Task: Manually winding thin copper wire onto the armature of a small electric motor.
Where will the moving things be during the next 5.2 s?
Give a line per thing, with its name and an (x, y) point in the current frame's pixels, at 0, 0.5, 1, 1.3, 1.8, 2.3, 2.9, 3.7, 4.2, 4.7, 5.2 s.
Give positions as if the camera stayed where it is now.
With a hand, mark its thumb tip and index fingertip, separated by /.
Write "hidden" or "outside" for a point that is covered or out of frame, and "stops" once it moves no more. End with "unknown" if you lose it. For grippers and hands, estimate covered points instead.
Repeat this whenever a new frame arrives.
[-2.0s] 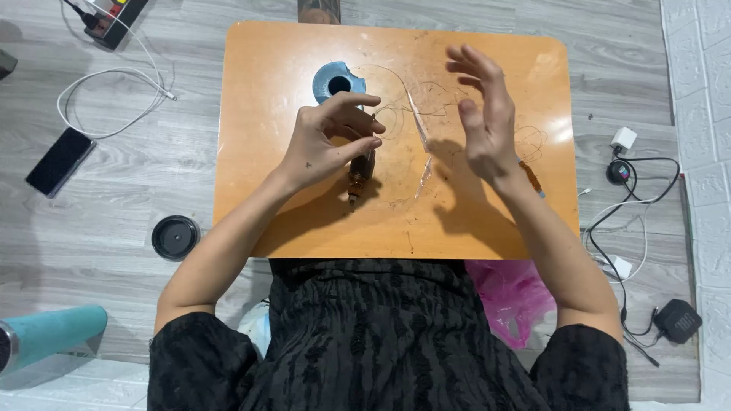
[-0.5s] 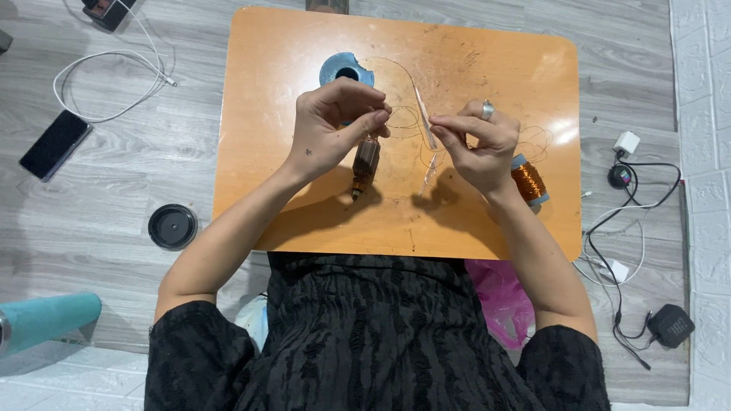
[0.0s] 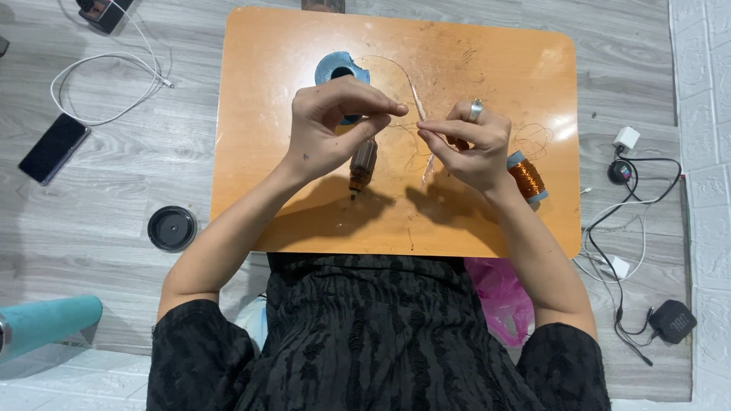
loose strand of thin copper wire: (402, 126) (422, 101) (427, 103) (426, 104) (418, 101) (427, 94) (430, 96) (423, 110) (407, 103) (402, 102) (398, 108)
left hand: (386, 121)/(385, 114) (383, 171)/(416, 167) (413, 190)/(407, 190) (416, 184)/(423, 172) (403, 168)/(440, 138) (447, 170)/(445, 159) (359, 112)/(422, 152) (379, 121)/(390, 89) (306, 62)/(329, 34) (319, 63)/(322, 13) (267, 56)/(251, 110)
right hand: (421, 132)/(422, 125) (450, 103)/(446, 99) (454, 105)/(448, 103) (454, 103)/(449, 104) (445, 104)/(441, 103) (453, 96)/(449, 99) (458, 96)/(452, 94) (447, 93)/(446, 91) (443, 98)/(441, 97) (450, 93)/(448, 91) (453, 93)/(451, 90)

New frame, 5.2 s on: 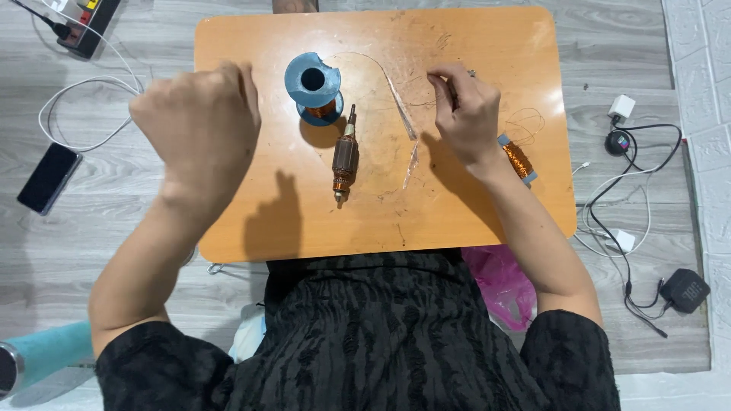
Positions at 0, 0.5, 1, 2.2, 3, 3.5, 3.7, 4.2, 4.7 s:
loose strand of thin copper wire: (375, 97) (376, 98) (364, 82) (368, 110) (368, 82) (363, 89) (368, 99) (405, 81) (399, 86)
left hand: (231, 57)/(221, 114) (262, 191)/(227, 187) (225, 86)/(222, 34) (234, 64)/(219, 82) (271, 70)/outside (222, 6)/(225, 52) (226, 82)/(193, 115) (362, 282)/(367, 285) (360, 107)/(365, 48)
right hand: (432, 75)/(430, 72) (433, 68)/(432, 67) (422, 77)/(419, 73) (419, 87)/(417, 86) (414, 90)/(411, 86) (420, 89)/(416, 86) (425, 84)/(423, 83) (432, 73)/(429, 72) (423, 83)/(421, 77)

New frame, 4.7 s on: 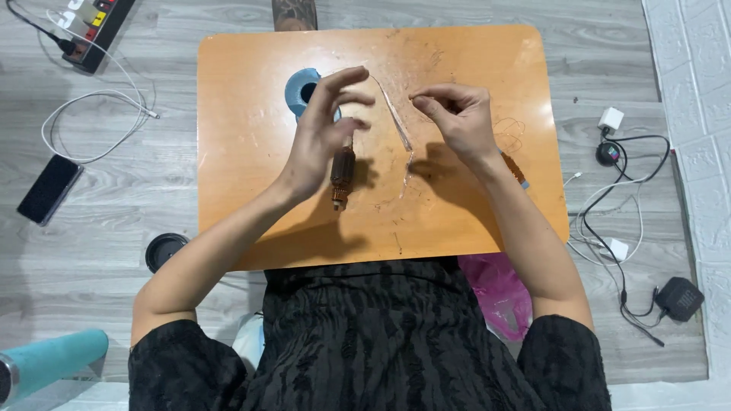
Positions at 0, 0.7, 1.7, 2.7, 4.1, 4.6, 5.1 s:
small motor armature: (342, 168) (342, 168) (342, 168) (359, 170) (342, 145) (348, 152) (346, 132)
loose strand of thin copper wire: (394, 105) (394, 115) (417, 97) (379, 162) (386, 123) (391, 129) (384, 126)
left hand: (356, 124)/(361, 70) (368, 143)/(375, 135) (341, 150)/(342, 146) (364, 180)/(363, 187) (381, 153)/(359, 115) (374, 148)/(354, 125) (362, 137)/(356, 115)
right hand: (417, 102)/(414, 96) (413, 103)/(414, 98) (497, 26)/(503, 12) (391, 182)/(381, 167) (397, 120)/(380, 121) stops

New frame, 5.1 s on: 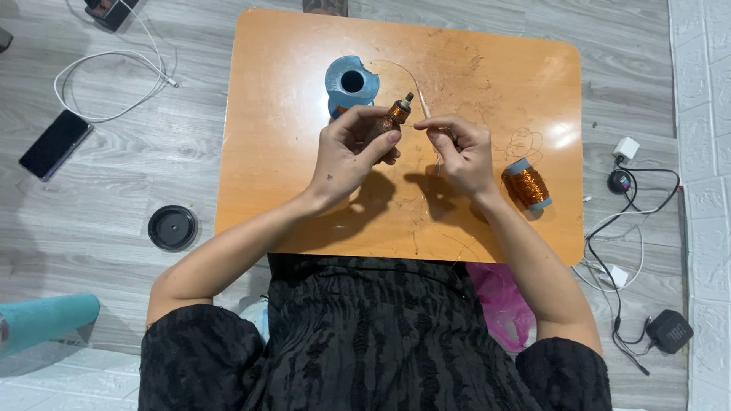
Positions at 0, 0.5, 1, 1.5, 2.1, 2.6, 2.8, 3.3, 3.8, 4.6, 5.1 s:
small motor armature: (386, 128) (385, 132) (387, 143) (383, 153) (379, 148) (381, 144) (382, 141) (387, 143) (386, 143) (389, 142) (389, 137)
loose strand of thin copper wire: (417, 128) (408, 132) (412, 136) (407, 141) (402, 147) (404, 140) (404, 139) (404, 140) (404, 138) stops
left hand: (396, 136)/(392, 112) (392, 131)/(392, 118) (401, 146)/(394, 137) (387, 130)/(398, 134) (394, 144)/(385, 137) (401, 154)/(383, 130) (404, 151)/(388, 128) (391, 144)/(388, 127) (409, 153)/(393, 129) (396, 137)/(394, 122) (396, 145)/(389, 135)
right hand: (428, 127)/(416, 124) (419, 135)/(404, 127) (416, 139)/(403, 130) (413, 140)/(401, 136) (407, 145)/(396, 145) (407, 140)/(407, 135) (408, 138)/(409, 135) (405, 134)/(400, 127) (405, 138)/(398, 126) (408, 132)/(400, 124) (409, 132)/(403, 124)

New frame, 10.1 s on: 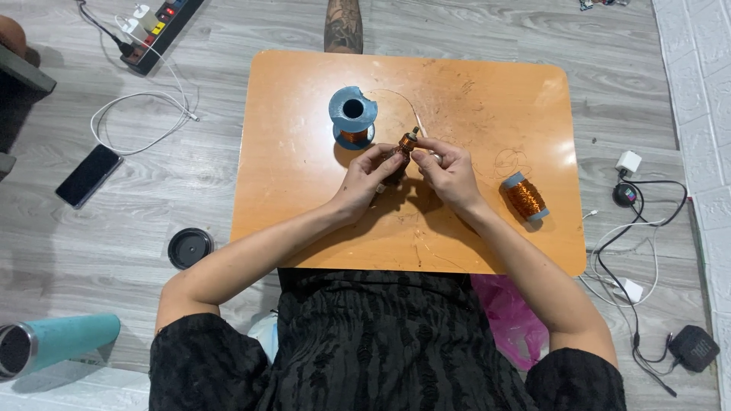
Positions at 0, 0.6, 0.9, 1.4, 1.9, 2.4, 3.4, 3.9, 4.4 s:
left hand: (400, 156)/(406, 152) (417, 184)/(399, 154) (416, 186)/(396, 156) (413, 178)/(400, 155) (388, 153)/(397, 143) (405, 173)/(394, 149) (386, 152)/(400, 150) (413, 171)/(399, 153) (392, 154)/(406, 150)

